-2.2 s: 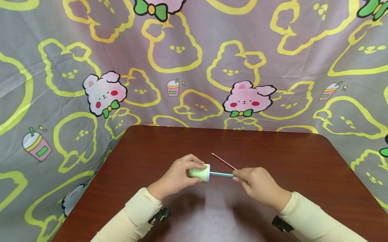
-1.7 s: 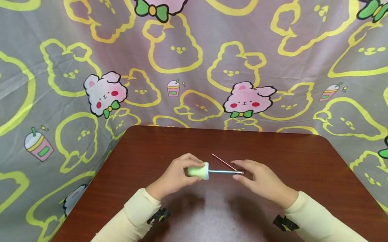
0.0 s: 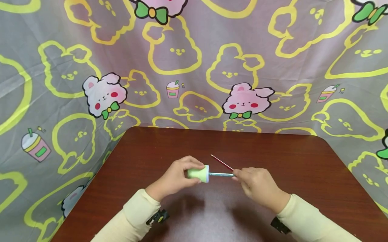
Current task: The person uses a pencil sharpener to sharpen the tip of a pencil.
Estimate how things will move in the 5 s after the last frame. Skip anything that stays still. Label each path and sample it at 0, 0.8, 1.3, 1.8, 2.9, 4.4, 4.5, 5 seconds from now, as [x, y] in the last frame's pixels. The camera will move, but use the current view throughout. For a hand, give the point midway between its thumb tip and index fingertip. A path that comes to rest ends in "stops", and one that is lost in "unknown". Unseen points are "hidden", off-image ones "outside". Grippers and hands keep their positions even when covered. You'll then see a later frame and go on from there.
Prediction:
right hand: [231, 177] [234, 173] [233, 186] [233, 173] [234, 176] [234, 188] [233, 185] [235, 173]

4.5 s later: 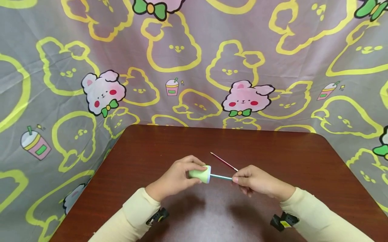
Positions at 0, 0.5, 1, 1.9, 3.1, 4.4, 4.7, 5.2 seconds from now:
right hand: [233, 184] [235, 172] [234, 184] [231, 176] [235, 187] [231, 173] [233, 174] [233, 179]

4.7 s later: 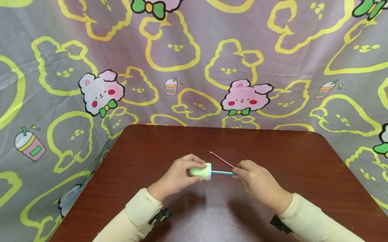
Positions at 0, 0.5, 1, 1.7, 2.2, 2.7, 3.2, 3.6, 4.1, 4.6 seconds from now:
green pencil sharpener with pale blue lid: [201, 171] [202, 173] [194, 167] stops
teal pencil: [226, 173] [227, 175] [226, 171] [229, 168] [232, 163] [235, 161] [238, 157] stops
left hand: [205, 174] [205, 175] [197, 170] stops
right hand: [233, 173] [233, 178] [241, 176] [242, 175] [243, 171] [246, 168] stops

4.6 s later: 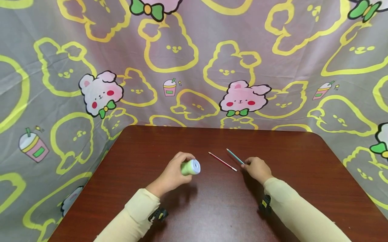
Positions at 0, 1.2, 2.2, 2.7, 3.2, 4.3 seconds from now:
green pencil sharpener with pale blue lid: [191, 167] [211, 177] [214, 176] [210, 166] [206, 163] [203, 161]
left hand: [193, 169] [200, 167] [217, 171] [211, 168] [207, 164] [203, 161]

